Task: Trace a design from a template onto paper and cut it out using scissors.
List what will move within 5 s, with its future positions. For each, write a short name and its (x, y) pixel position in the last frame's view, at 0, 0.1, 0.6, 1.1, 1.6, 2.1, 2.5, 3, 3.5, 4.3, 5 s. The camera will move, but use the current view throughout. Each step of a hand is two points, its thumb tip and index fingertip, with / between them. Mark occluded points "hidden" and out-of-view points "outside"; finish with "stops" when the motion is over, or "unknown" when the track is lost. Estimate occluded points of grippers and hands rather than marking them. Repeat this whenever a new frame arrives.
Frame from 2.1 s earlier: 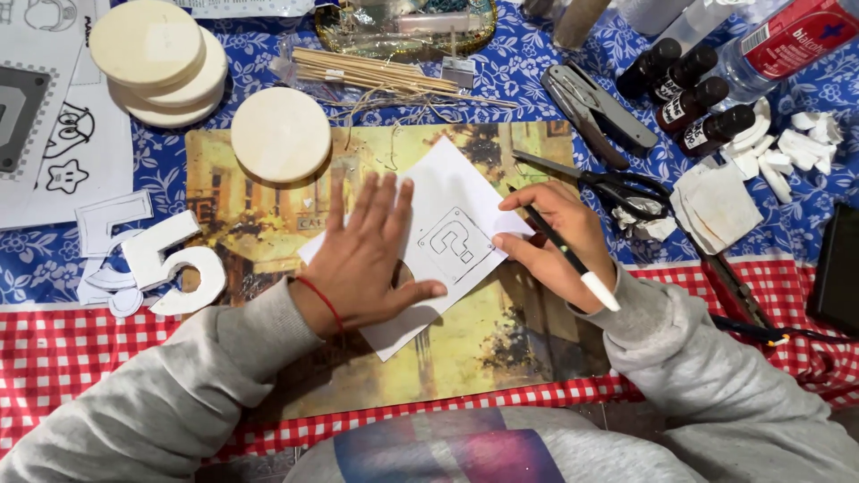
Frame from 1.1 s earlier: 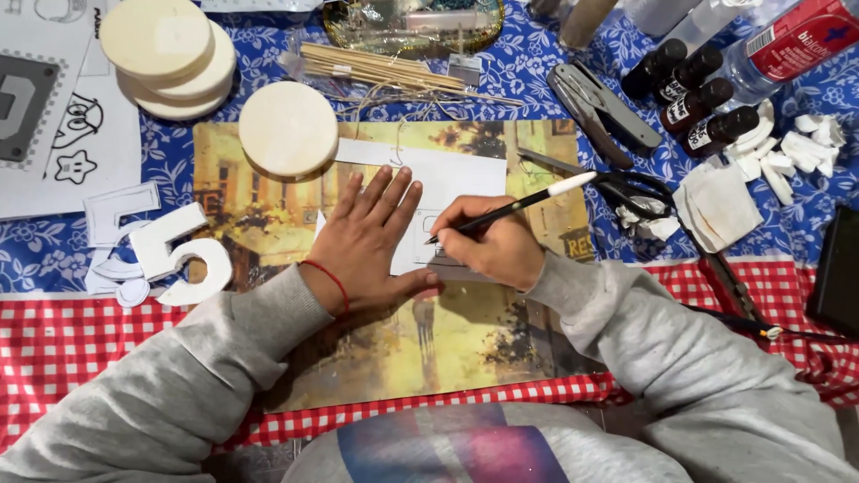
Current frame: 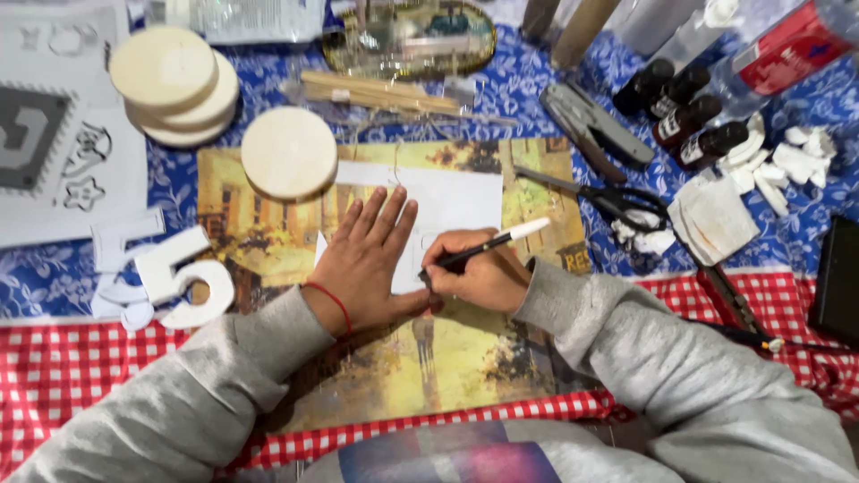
black pen with white cap: (486, 246) (484, 250) (502, 237) (492, 251) (488, 251) (499, 227) (492, 225) (490, 231) (490, 231) (487, 246) (484, 251)
right hand: (432, 277)/(430, 271) (434, 279)/(430, 272) (440, 256)/(436, 248) (437, 273)/(432, 270) (437, 275)/(434, 272) (440, 236)/(437, 232) (436, 231)/(432, 229) (436, 244)/(434, 241) (434, 246)/(432, 241) (434, 268)/(431, 263) (432, 276)/(429, 274)

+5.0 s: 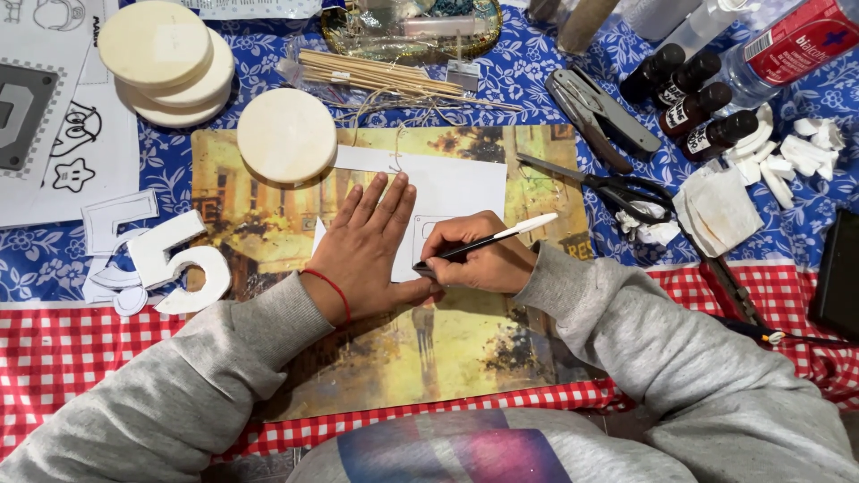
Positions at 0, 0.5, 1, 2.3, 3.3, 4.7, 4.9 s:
white paper with question-block drawing: (420, 212) (420, 212) (420, 213) (420, 213) (419, 212) (403, 253) (398, 258)
black pen with white cap: (486, 240) (490, 233) (487, 238) (490, 225) (490, 215) (521, 210) (534, 197)
left hand: (436, 289)/(404, 186) (435, 286)/(403, 186) (435, 287)/(403, 185) (437, 289)/(404, 187) (437, 288)/(404, 187) (321, 164)/(247, 81) (324, 174)/(251, 79)
right hand: (432, 266)/(429, 263) (437, 265)/(434, 263) (434, 266)/(431, 264) (431, 238)/(431, 232) (433, 220)/(429, 217) (480, 201)/(492, 178) (483, 190)/(496, 172)

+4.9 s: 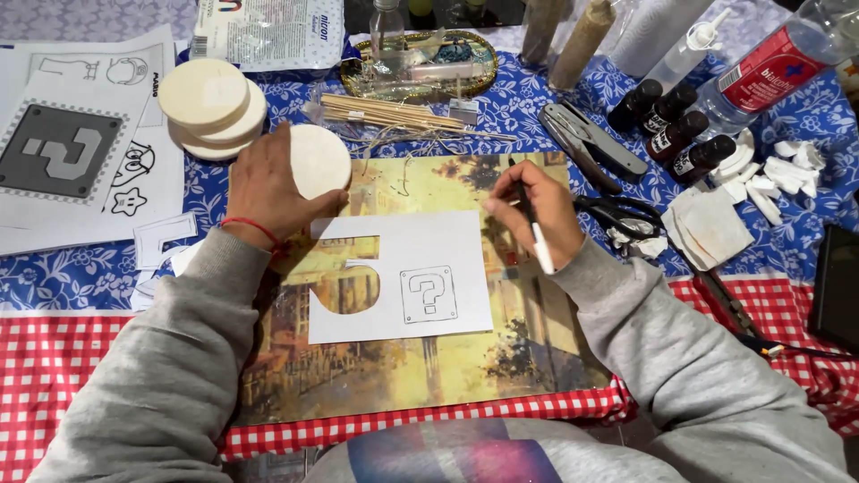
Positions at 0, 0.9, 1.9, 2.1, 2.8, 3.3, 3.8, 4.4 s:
white paper with question-block drawing: (405, 275) (441, 190) (434, 235) (436, 231) (436, 233) (427, 227) (424, 226) (364, 169)
black pen with white cap: (530, 217) (588, 200) (533, 206) (531, 208) (529, 208) (533, 210) (561, 184) (498, 211)
round cream-colored disc: (313, 161) (432, 278) hidden hidden hidden hidden (420, 260) (420, 260)
black-handled scissors: (597, 207) (597, 207) (597, 207) (597, 207) (597, 207) (597, 207) (577, 201) (553, 194)
left hand: (340, 199)/(279, 119) (399, 226)/(405, 200) (426, 254)/(423, 218) (437, 276)/(437, 234) (438, 280)/(435, 238) (440, 285)/(436, 268) (413, 260)/(400, 226) (344, 215)/(346, 196)
right hand: (483, 211)/(495, 194) (530, 171)/(551, 159) (492, 197)/(506, 185) (490, 196)/(503, 184) (487, 198)/(500, 188) (491, 195)/(503, 185) (509, 166)/(530, 152) (560, 207)/(573, 200)

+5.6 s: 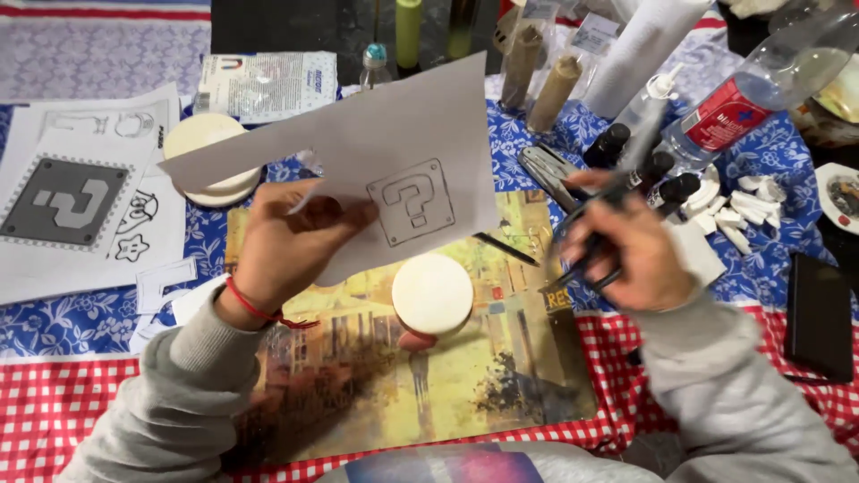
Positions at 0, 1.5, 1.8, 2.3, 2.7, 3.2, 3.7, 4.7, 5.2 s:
white paper with question-block drawing: (376, 172) (398, 169) (399, 170) (398, 171) (398, 173) (397, 169) (405, 175) (402, 182) (379, 174)
black-handled scissors: (611, 201) (489, 265) (489, 263) (487, 263) (487, 262) (487, 262) (488, 261) (491, 261) (489, 279)
left hand: (369, 220)/(372, 205) (388, 224)/(387, 204) (390, 224)/(391, 204) (389, 224)/(390, 204) (388, 225)/(390, 203) (384, 225)/(386, 207) (391, 231)/(393, 214) (393, 233)/(394, 222) (365, 221)/(361, 213)
right hand: (599, 204)/(580, 183) (487, 324)/(472, 287) (486, 323)/(471, 285) (494, 325)/(472, 287) (491, 324)/(474, 287) (476, 321)/(476, 294) (479, 317)/(476, 294) (473, 313)/(478, 295) (522, 320)/(485, 317)

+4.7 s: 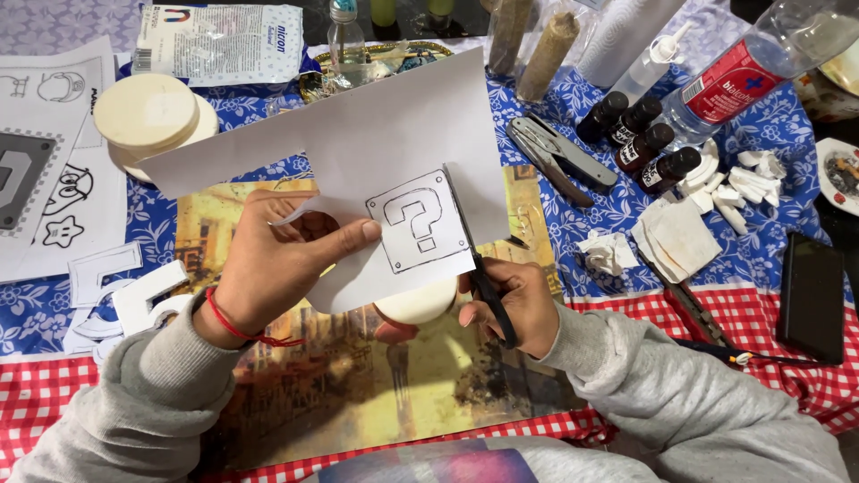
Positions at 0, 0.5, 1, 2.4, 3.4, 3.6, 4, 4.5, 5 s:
white paper with question-block drawing: (378, 174) (352, 165) (419, 268) (410, 176) (419, 195) (419, 195) (419, 196) (420, 187) (416, 180)
black-handled scissors: (478, 262) (476, 283) (571, 199) (474, 262) (476, 255) (478, 255) (478, 255) (481, 256) (475, 262)
left hand: (369, 232)/(370, 219) (337, 219)/(333, 210) (393, 296)/(386, 280) (397, 237)/(393, 226) (418, 257)/(413, 244) (420, 259)/(417, 248) (421, 261)/(416, 247) (417, 257)/(406, 242) (397, 251)/(375, 211)
right hand: (459, 315)/(463, 294) (512, 325)/(471, 318) (506, 254)/(524, 217) (484, 315)/(450, 298) (489, 306)/(451, 294) (488, 308)/(454, 296) (487, 309)/(458, 300) (480, 306)/(453, 279) (474, 312)/(447, 277)

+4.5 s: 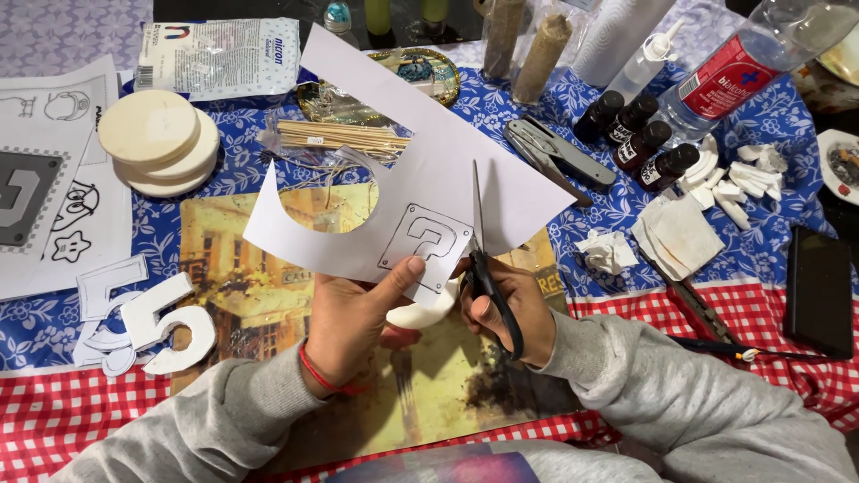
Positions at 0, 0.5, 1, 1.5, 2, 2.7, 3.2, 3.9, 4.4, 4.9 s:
white paper with question-block drawing: (416, 190) (412, 184) (391, 193) (389, 189) (389, 187) (387, 188) (382, 168) (435, 207) stops
black-handled scissors: (479, 259) (474, 265) (461, 277) (458, 277) (457, 277) (457, 278) (465, 286) (476, 269) stops
left hand: (414, 261)/(404, 246) (394, 256)/(372, 216) (370, 257)/(353, 206) (371, 259)/(361, 211) (370, 259)/(362, 216) (373, 259)/(367, 222) (342, 210)/(325, 188) (405, 255)/(402, 241) stops
right hand: (479, 309)/(453, 282) (473, 315)/(447, 280) (462, 333)/(440, 294) (461, 332)/(443, 302) (460, 326)/(446, 302) (454, 330)/(452, 312) (475, 335)/(448, 315) (486, 319)/(450, 305) (486, 322)/(449, 306) (479, 318)/(455, 300)

